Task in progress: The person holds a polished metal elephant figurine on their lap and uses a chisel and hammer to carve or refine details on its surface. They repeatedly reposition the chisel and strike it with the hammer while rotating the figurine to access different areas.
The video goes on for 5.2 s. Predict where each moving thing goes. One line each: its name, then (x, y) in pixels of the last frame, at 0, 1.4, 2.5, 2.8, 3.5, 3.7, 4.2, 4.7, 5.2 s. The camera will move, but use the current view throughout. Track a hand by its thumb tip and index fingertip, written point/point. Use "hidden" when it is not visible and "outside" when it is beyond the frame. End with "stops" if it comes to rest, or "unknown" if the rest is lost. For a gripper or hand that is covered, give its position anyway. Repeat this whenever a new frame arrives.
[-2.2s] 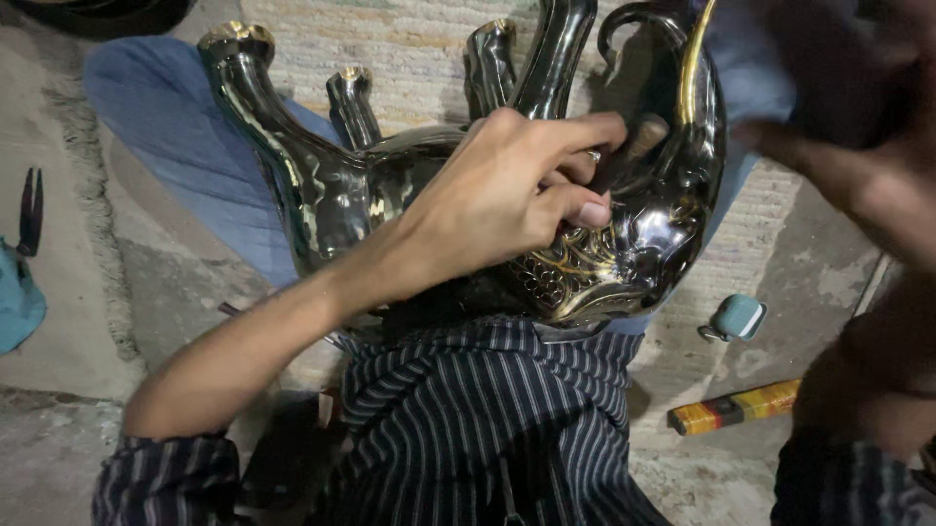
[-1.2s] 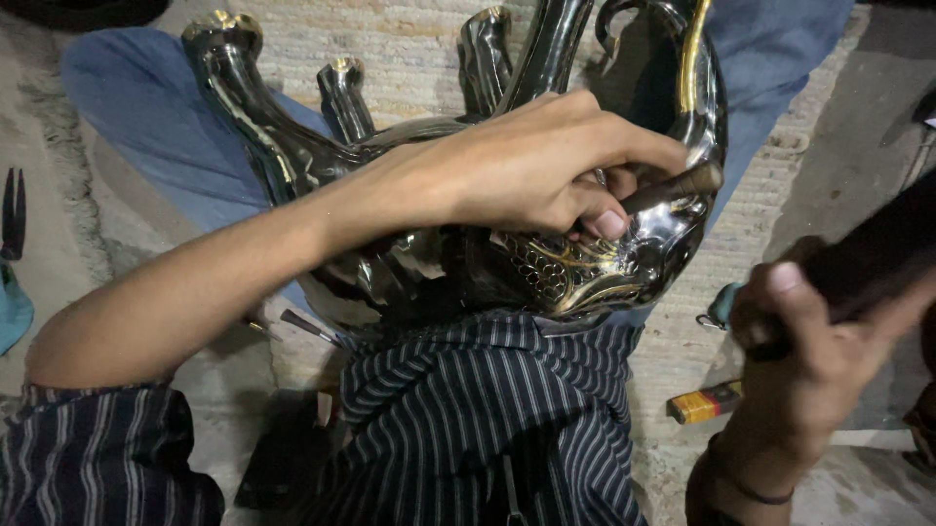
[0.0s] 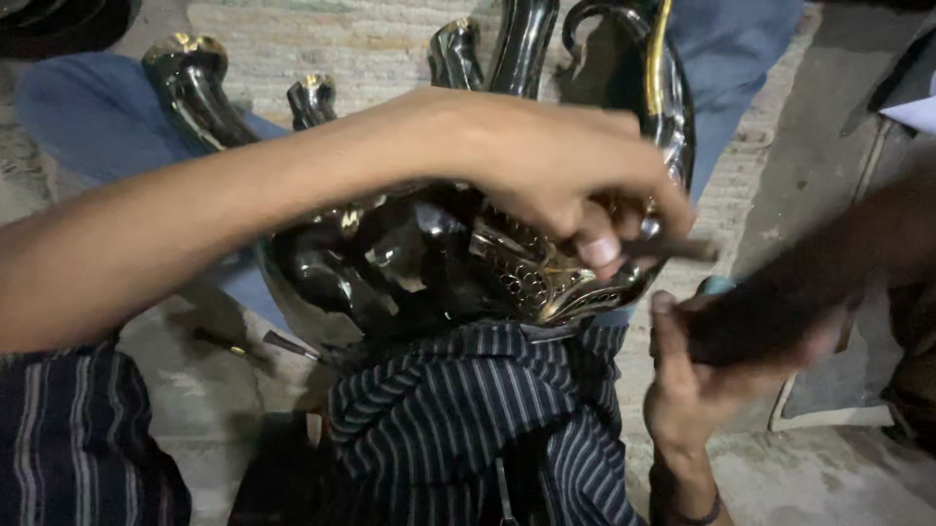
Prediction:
small chisel with red band: (646, 248) (637, 244) (610, 178) (609, 181) (609, 226) (608, 234) (612, 237) (659, 117) (531, 84)
flat wooden mallet stick: (812, 278) (797, 259) (808, 161) (826, 154) (764, 242) (704, 236) (719, 234) (798, 254) (827, 111)
left hand: (616, 266)/(684, 237) (599, 261)/(670, 225) (590, 222)/(622, 156) (589, 225)/(609, 173) (580, 245)/(638, 200) (577, 246)/(642, 212) (586, 254)/(644, 218) (638, 174)/(696, 93) (542, 151)/(561, 70)
right hand: (659, 305)/(825, 296) (677, 296)/(849, 279) (690, 257)/(824, 193) (736, 230)/(834, 184) (664, 298)/(819, 250) (637, 305)/(736, 247) (663, 296)/(789, 268) (691, 284)/(833, 267) (827, 110)/(793, 119)

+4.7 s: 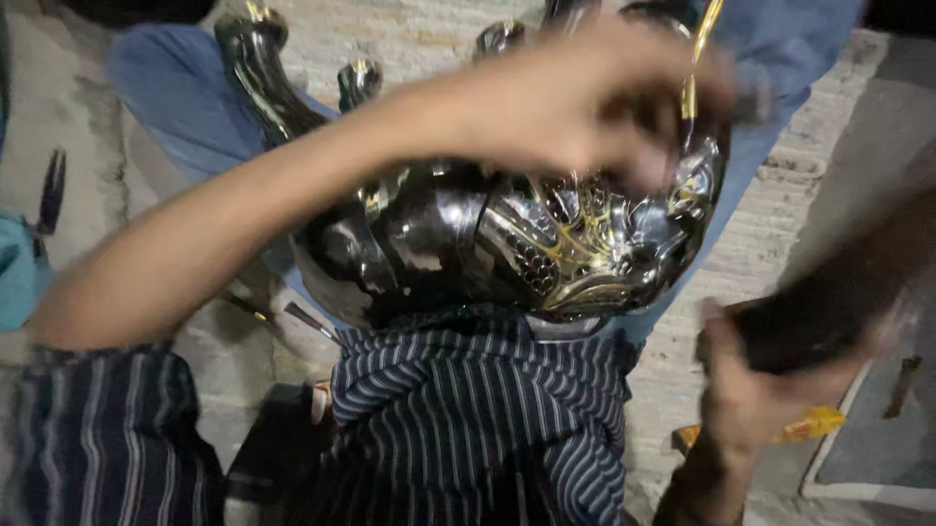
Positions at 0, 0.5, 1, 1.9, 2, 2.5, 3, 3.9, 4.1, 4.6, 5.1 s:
small chisel with red band: (695, 124) (566, 79) (634, 193) (623, 198) (632, 193) (617, 150) (584, 119) (526, 118) (526, 117) (518, 110) (525, 115)
flat wooden mallet stick: (841, 292) (884, 139) (862, 225) (760, 199) (870, 182) (755, 106) (717, 1) (585, 27) outside outside outside
left hand: (667, 181)/(736, 102) (570, 146)/(597, 68) (607, 215)/(688, 175) (587, 209)/(664, 173) (597, 190)/(676, 160) (594, 177)/(627, 113) (564, 142)/(593, 94) (527, 145)/(535, 122) (531, 151)/(527, 123) (546, 140)/(523, 122) (532, 145)/(537, 128)
right hand: (719, 312)/(881, 310) (884, 137)/(846, 147) (771, 202)/(812, 183) (742, 188)/(780, 178) (753, 189)/(784, 176) (780, 149)/(783, 130) (693, 81)/(687, 30) (662, 53)/(632, 12) (677, 52)/(659, 18) (680, 19)/(675, 4) (669, 29)/outside

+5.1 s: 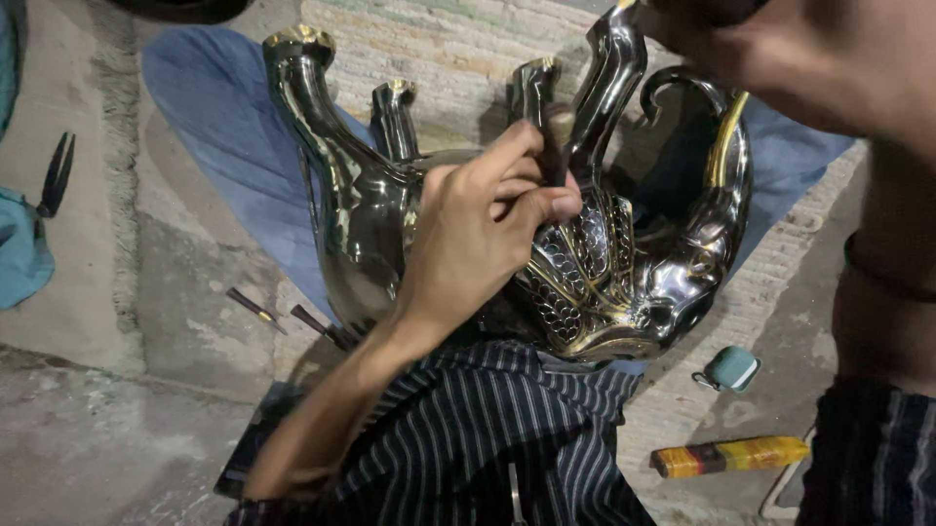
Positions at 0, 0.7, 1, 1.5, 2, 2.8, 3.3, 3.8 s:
small chisel with red band: (557, 158) (603, 170) (619, 182) (626, 192) (631, 196) (653, 235) (653, 278) (648, 278)
flat wooden mallet stick: (709, 12) (661, 85) (779, 78) (892, 82) (798, 124) (870, 234) (851, 305) (814, 301)
left hand: (560, 187)/(567, 172) (565, 185)/(597, 137) (572, 188)/(617, 149) (594, 208)/(633, 170) (591, 201)/(642, 167) (614, 262)/(681, 226) (619, 277)/(688, 286) (617, 271)/(685, 280)
right hand: (695, 81)/(682, 48) (751, 135)/(736, 78) (709, 116)/(753, 48) (742, 124)/(794, 89) (736, 161)/(759, 102) (763, 262)/(881, 242) (764, 278)/(848, 259) (742, 277)/(810, 256)

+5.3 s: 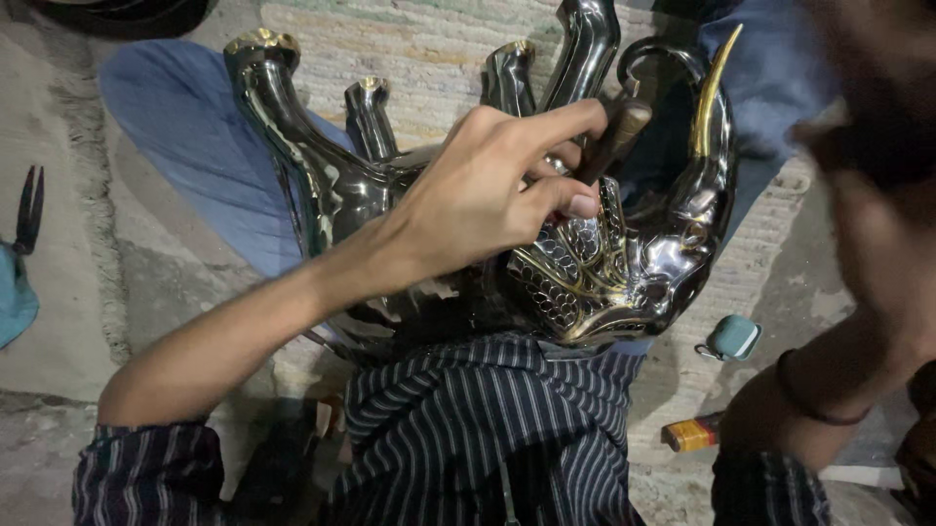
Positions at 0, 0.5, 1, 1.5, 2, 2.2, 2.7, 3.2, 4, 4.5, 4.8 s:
small chisel with red band: (603, 153) (620, 179) (639, 221) (641, 225) (643, 241) (640, 244) (632, 212) (620, 179) (606, 176) (639, 215) (634, 246)
flat wooden mallet stick: (877, 95) (765, 138) (832, 232) (866, 277) (871, 257) (767, 255) (793, 207) (831, 153) (740, 125) (769, 213) (861, 275)
left hand: (571, 170)/(604, 137) (588, 189)/(635, 141) (598, 228)/(659, 204) (605, 231)/(672, 212) (610, 246)/(685, 232) (599, 232)/(674, 226) (586, 202)/(662, 185) (568, 184)/(625, 166) (564, 182)/(608, 155) (590, 218)/(647, 192) (592, 236)/(661, 223)
right hand: (791, 169)/(829, 102) (779, 208)/(813, 113) (746, 237)/(835, 199) (759, 280)/(861, 242) (778, 259)/(885, 234) (750, 257)/(817, 235) (755, 234)/(823, 172) (763, 210)/(823, 130) (754, 195)/(767, 124) (775, 239)/(826, 193) (765, 260)/(861, 224)

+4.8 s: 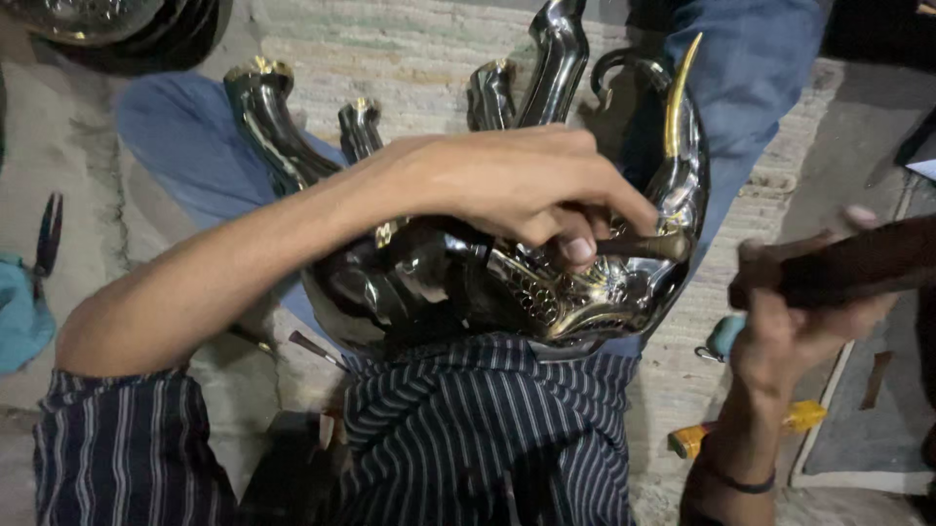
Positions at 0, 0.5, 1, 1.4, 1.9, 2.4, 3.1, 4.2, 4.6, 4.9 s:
small chisel with red band: (622, 247) (454, 132) (398, 189) (388, 193) (376, 186) (381, 186) (405, 185) (477, 207) (472, 212) (480, 223)
flat wooden mallet stick: (848, 267) (806, 209) (788, 168) (785, 157) (775, 164) (775, 163) (774, 178) (742, 130) (718, 93) (518, 155)
left hand: (580, 239)/(646, 224) (474, 176)/(476, 144) (433, 213)/(420, 183) (421, 214)/(401, 181) (411, 210)/(387, 178) (415, 209)/(394, 176) (435, 208)/(421, 174) (488, 221)/(489, 193) (470, 225)/(476, 199) (477, 230)/(482, 210)
right hand: (753, 257)/(845, 217) (738, 218)/(780, 190) (706, 198)/(761, 164) (706, 188)/(752, 160) (705, 188)/(742, 160) (707, 187)/(743, 161) (718, 189)/(770, 153) unknown

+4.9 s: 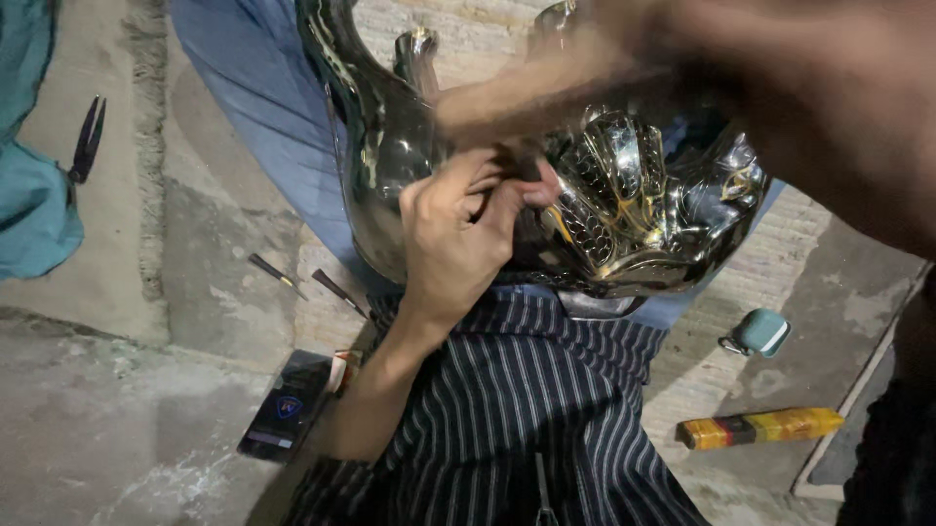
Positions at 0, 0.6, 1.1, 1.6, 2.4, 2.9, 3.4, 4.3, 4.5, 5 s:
small chisel with red band: (529, 167) (537, 168) (530, 186) (519, 185) (523, 166) (545, 166) (568, 194) (602, 270) (610, 277) (560, 152)
flat wooden mallet stick: (585, 91) (850, 19) (581, 108) (547, 128) (845, 24) (685, 55) (674, 143) (884, 334) (850, 323) (890, 274)
left hand: (525, 174)/(534, 152) (527, 180)/(551, 162) (530, 191)/(541, 181) (520, 192)/(522, 178) (533, 174)/(539, 163) (539, 182)/(559, 169) (551, 189)/(585, 180) (579, 220)/(637, 252) (572, 230)/(640, 259) (572, 189)/(584, 143)
right hand: (689, 84)/(644, 47) (732, 92)/(667, 17) (690, 86)/(618, 51) (674, 120)/(596, 41) (698, 85)/(647, 33) (721, 90)/(672, 28) (785, 144)/(745, 72) (836, 263)/(854, 265) (814, 277)/(843, 279) (804, 254)/(847, 246)

